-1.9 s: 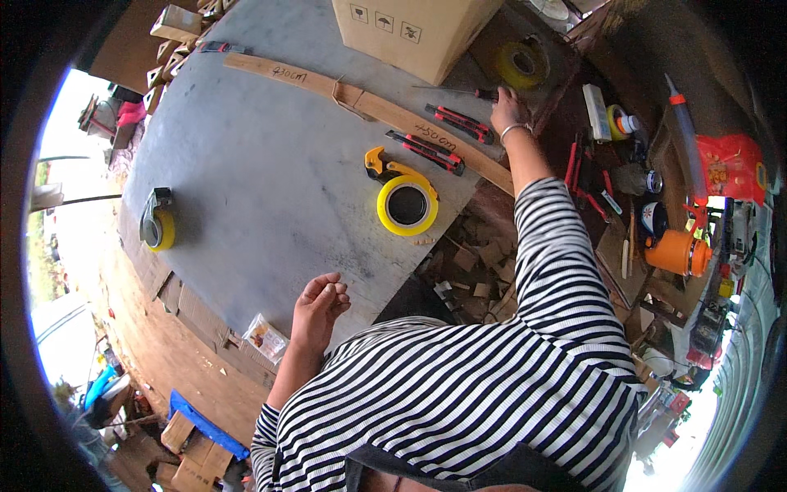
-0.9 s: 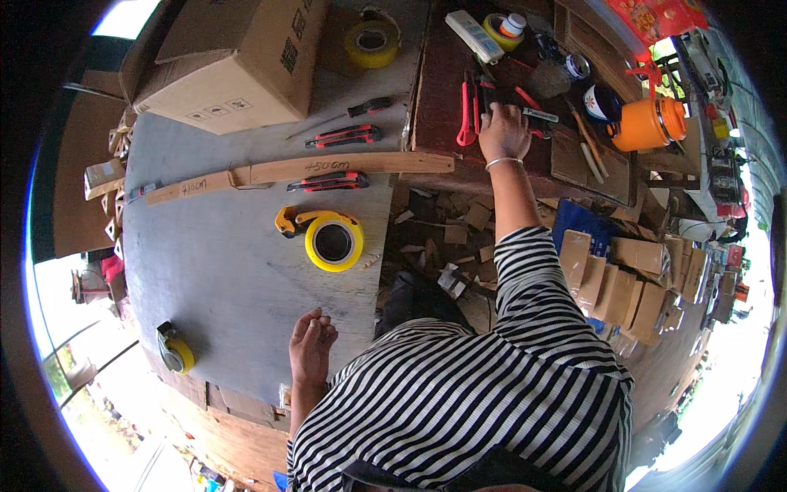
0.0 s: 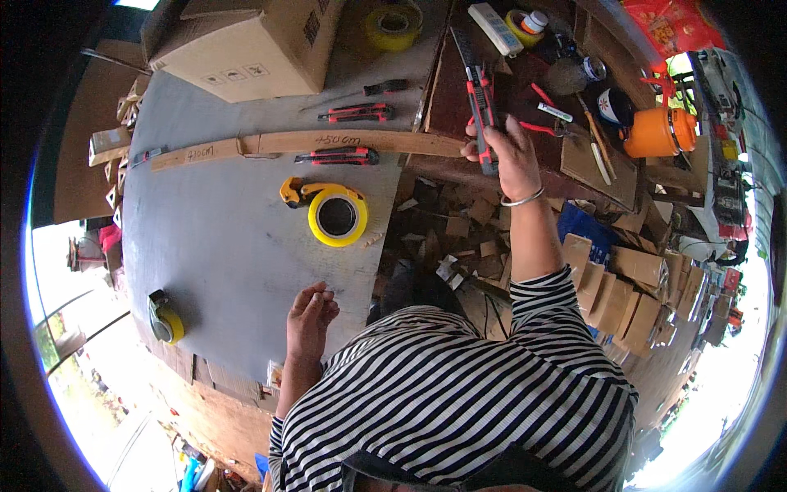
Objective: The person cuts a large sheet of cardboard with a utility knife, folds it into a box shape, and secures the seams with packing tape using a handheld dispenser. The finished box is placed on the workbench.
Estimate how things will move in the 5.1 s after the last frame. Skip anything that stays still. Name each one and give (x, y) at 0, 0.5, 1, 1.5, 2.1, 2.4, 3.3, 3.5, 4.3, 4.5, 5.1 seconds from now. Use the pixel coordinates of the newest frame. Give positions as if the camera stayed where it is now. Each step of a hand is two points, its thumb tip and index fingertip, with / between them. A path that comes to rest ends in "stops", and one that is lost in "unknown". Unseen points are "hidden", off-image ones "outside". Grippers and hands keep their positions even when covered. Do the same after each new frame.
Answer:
red and black utility knife: (480, 108) (304, 246) (297, 250) (316, 252) (339, 299) (325, 313) (304, 322) (294, 330) (280, 324) (289, 319) (484, 105)
left hand: (317, 294)/(322, 285) (291, 243)/(322, 231) (293, 255)/(313, 236) (339, 268)/(340, 224) (336, 291)/(357, 248) (320, 301)/(336, 262) (296, 291)/(310, 274) (288, 302)/(294, 287) (280, 314)/(284, 291) (289, 306)/(294, 287) (265, 314)/(267, 304)
right hand: (489, 127)/(480, 124) (335, 270)/(323, 260) (315, 271)/(303, 251) (349, 260)/(337, 255) (371, 273)/(351, 274) (358, 275)/(339, 289) (319, 313)/(313, 306) (307, 309)/(308, 314) (313, 318)/(296, 296) (331, 320)/(297, 295) (500, 109)/(501, 109)

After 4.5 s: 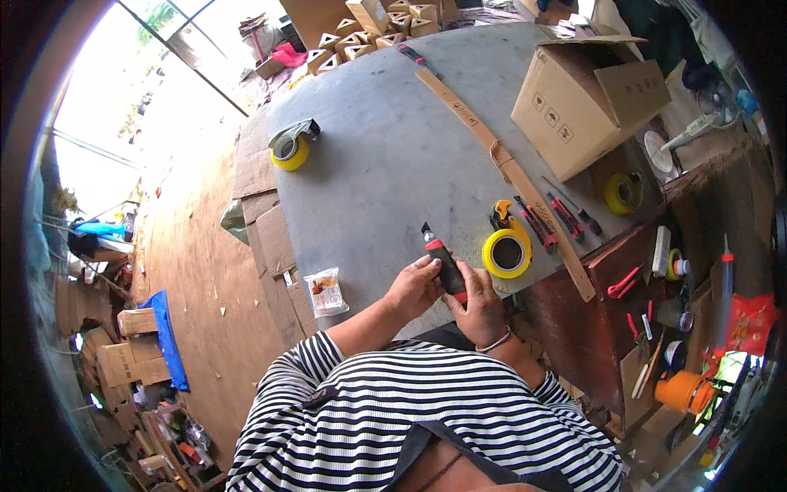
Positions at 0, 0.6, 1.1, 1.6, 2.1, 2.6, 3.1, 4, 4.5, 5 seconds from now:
red and black utility knife: (444, 264) (622, 286) hidden hidden hidden hidden hidden hidden hidden hidden
red and black utility knife: (413, 57) (413, 57) (413, 57) (413, 57) (414, 54) (363, 66) (340, 198) (212, 402) (192, 447) (178, 453)
left hand: (435, 258)/(449, 253) (386, 240)/(390, 237) (351, 201)/(346, 189) (367, 197)/(356, 177) (369, 205)/(359, 182) (372, 198)/(362, 178) (306, 194)/(320, 186) (226, 417)/(227, 409) (211, 454)/(201, 460) (194, 458)/(185, 460)
right hand: (449, 297)/(460, 259) (627, 297)/(625, 298) (636, 288)/(646, 289) (444, 114)/(446, 108) (419, 64)/(428, 58) (376, 66)/(374, 73) (357, 185)/(351, 200) (218, 391)/(219, 391) (188, 436)/(194, 440) (178, 448)/(186, 452)

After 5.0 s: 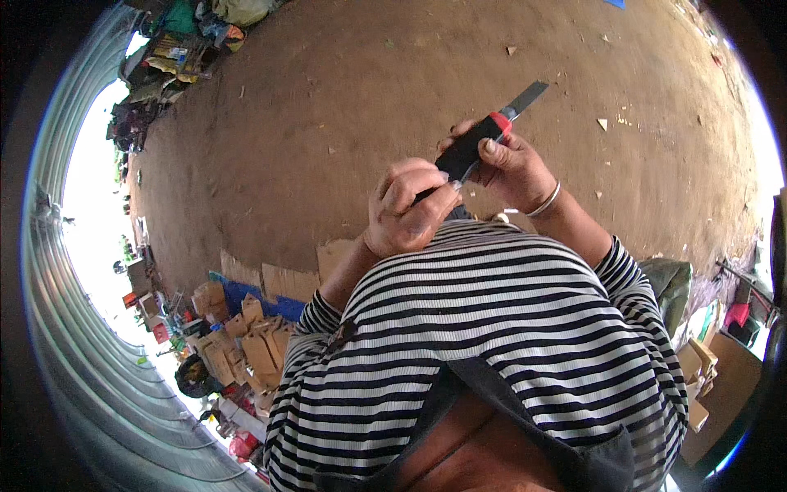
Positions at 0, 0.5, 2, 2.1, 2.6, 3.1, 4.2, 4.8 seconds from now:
red and black utility knife: (473, 145) (350, 17) (211, 11) (216, 6) outside outside outside outside
left hand: (450, 190)/(453, 186) (355, 64)/(346, 59) (236, 112)/(237, 115) (229, 93)/(231, 95) (241, 73)/(242, 75) (236, 36)/(237, 38) outside unknown
right hand: (485, 137)/(457, 126) (356, 18)/(352, 22) (220, 10)/(219, 13) (223, 6)/(221, 8) outside outside outside outside

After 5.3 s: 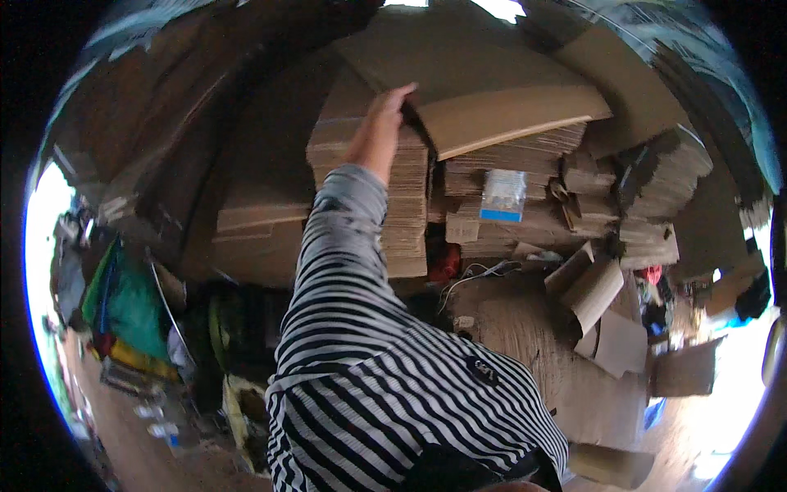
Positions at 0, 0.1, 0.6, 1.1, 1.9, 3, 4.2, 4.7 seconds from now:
red and black utility knife: (544, 440) (551, 442) (585, 448) (564, 430) (474, 437) (452, 484) (459, 478) (512, 426)
large creased cardboard sheet: (473, 76) (484, 82) (559, 175) (523, 259) (511, 260) (513, 286) (505, 306) (504, 275)
left hand: (412, 85)/(402, 90) (431, 78)/(421, 79) (568, 233)/(576, 216) (479, 377)/(494, 381) (556, 325)/(563, 322) (515, 336)/(536, 339) (474, 337)/(505, 334) (477, 344)/(500, 339)
right hand: (545, 400)/(549, 394) (551, 402)/(556, 396) (594, 443)/(595, 435) (556, 425)/(554, 421) (463, 432)/(475, 426) (444, 479)/(460, 479) (451, 479)/(465, 478) (506, 422)/(513, 424)

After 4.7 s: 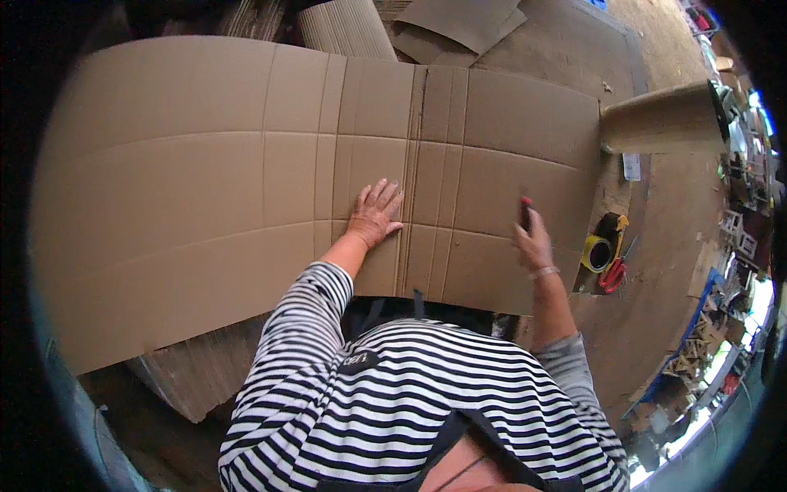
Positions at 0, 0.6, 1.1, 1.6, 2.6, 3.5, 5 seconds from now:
red and black utility knife: (525, 214) (444, 96) (443, 93) (455, 88) (441, 131) (426, 193) (465, 277)
large creased cardboard sheet: (314, 178) (323, 180) (328, 179) (330, 177) (327, 179) (322, 179) (303, 163)
left hand: (398, 226)/(400, 195) (399, 236)/(397, 213) (400, 235)/(399, 213) (400, 235)/(400, 213) (402, 231)/(400, 209) (401, 229)/(400, 207) (340, 278)/(345, 274)
right hand: (516, 223)/(523, 209) (437, 97)/(454, 76) (434, 102)/(450, 73) (447, 101)/(457, 78) (439, 147)/(446, 123) (425, 215)/(434, 185) (449, 291)/(464, 277)

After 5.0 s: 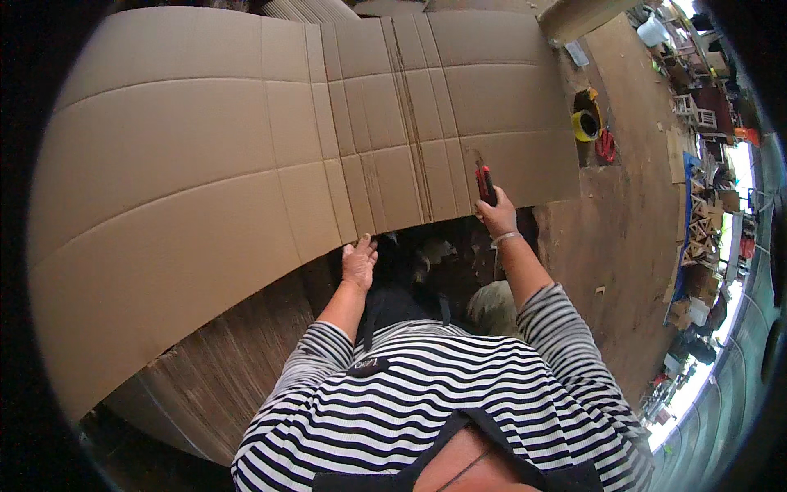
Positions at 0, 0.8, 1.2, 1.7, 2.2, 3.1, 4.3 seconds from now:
red and black utility knife: (486, 184) (503, 165) (530, 179) (562, 161) (481, 124) (359, 144) outside
large creased cardboard sheet: (295, 129) (268, 142) (253, 126) (191, 102) (159, 138) (80, 221) (53, 259)
smaller creased cardboard panel: hidden hidden hidden hidden (327, 106) (272, 109) (306, 75)
left hand: (363, 233)/(365, 234) (265, 242)/(271, 236) (247, 258)/(261, 240) (230, 256)/(253, 212) (127, 335)/(142, 301) (108, 340)/(116, 316) (76, 375)/(75, 386)
right hand: (477, 202)/(484, 188) (489, 173)/(499, 171) (530, 180)/(526, 177) (559, 147)/(546, 145) (479, 115)/(470, 121) (349, 135)/(349, 142) outside

